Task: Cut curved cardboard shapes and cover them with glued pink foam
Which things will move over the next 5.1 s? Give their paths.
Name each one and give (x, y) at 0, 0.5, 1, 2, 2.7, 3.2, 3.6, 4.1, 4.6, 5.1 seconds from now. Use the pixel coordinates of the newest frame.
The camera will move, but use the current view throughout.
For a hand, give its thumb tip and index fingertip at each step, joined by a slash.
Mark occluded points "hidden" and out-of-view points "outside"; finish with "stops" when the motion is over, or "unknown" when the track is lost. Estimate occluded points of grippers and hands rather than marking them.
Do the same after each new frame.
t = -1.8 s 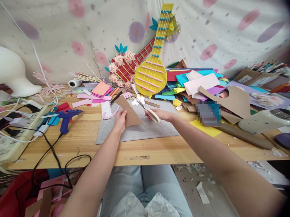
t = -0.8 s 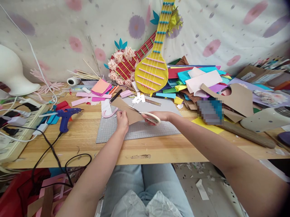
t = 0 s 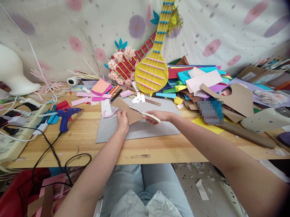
brown cardboard piece: (128, 112) (130, 113) (135, 114) (135, 114) (137, 115) (137, 115) (138, 115) stops
left hand: (125, 110)/(124, 112) (126, 110)/(125, 112) (133, 110)/(131, 112) (131, 110)/(131, 110) (135, 110)/(136, 111) (135, 110)/(136, 112) (136, 110)/(136, 111) (137, 111)/(138, 111) (137, 111)/(138, 112) (133, 108)/(133, 112)

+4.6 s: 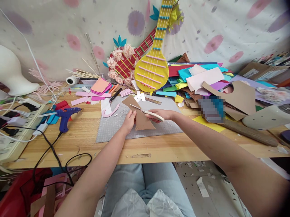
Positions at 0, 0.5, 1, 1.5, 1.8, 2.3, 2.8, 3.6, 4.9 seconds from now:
brown cardboard piece: (139, 115) (140, 116) (142, 117) (142, 117) (141, 117) (142, 118) (142, 118) (141, 118) (131, 119)
white-handled scissors: (150, 113) (151, 113) (153, 113) (152, 112) (152, 112) (152, 113) (152, 113) (150, 114) (160, 113)
right hand: (145, 117)/(147, 118) (146, 117)/(149, 117) (148, 118)/(152, 117) (147, 115)/(152, 117) (146, 115)/(151, 117) (148, 117)/(153, 119) (147, 118)/(151, 118) (145, 117)/(151, 119) (157, 116)/(160, 120)

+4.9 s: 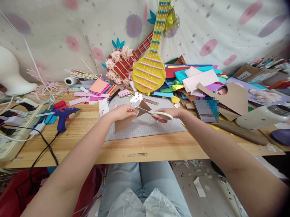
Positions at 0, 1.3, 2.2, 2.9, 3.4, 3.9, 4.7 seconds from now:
brown cardboard piece: (128, 119) (122, 105) (124, 105) (124, 106) (124, 106) (124, 107) (128, 104)
white-handled scissors: (156, 113) (151, 113) (151, 113) (152, 113) (150, 113) (151, 113) (153, 116)
left hand: (137, 114)/(132, 116) (132, 107)/(134, 107) (134, 108)/(137, 107) (134, 109)/(137, 109) (133, 109)/(136, 109) (132, 108)/(134, 109) (135, 109)/(136, 111)
right hand: (153, 116)/(157, 120) (146, 114)/(150, 119) (146, 115)/(150, 119) (147, 118)/(152, 119) (145, 117)/(150, 118) (147, 115)/(152, 118) (148, 120)/(154, 122)

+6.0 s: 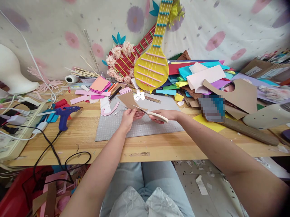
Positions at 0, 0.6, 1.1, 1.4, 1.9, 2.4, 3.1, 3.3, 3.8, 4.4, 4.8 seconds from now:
left hand: (137, 108)/(139, 111) (137, 108)/(139, 111) (135, 106)/(137, 111) (136, 106)/(138, 111) (136, 107)/(138, 111) (136, 107)/(138, 111) (130, 104)/(132, 109) (128, 104)/(130, 109) (128, 104)/(130, 109) stops

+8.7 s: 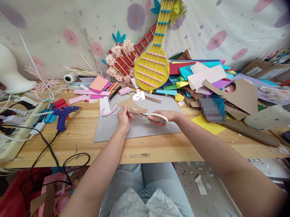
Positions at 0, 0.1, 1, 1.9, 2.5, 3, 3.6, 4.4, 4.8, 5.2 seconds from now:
brown cardboard piece: (130, 104) (130, 104) (130, 104) (129, 103) (129, 103) (128, 104) (129, 105) (130, 106) (134, 108) (135, 106)
white-handled scissors: (151, 116) (151, 116) (151, 115) (149, 114) (148, 114) (147, 115) (147, 116) (163, 107) (155, 106) (147, 105)
left hand: (126, 103)/(129, 112) (126, 103)/(129, 112) (126, 103)/(129, 112) (124, 102)/(128, 111) (125, 103)/(129, 112) (123, 103)/(128, 112) (124, 104)/(129, 112) (125, 102)/(124, 109) (133, 107)/(131, 113) (135, 107)/(137, 112)
right hand: (147, 119)/(155, 123) (147, 119)/(155, 123) (147, 119)/(155, 121) (145, 118)/(152, 119) (144, 119)/(151, 119) (142, 119)/(150, 119) (142, 121)/(151, 121) (157, 108)/(162, 113) unknown

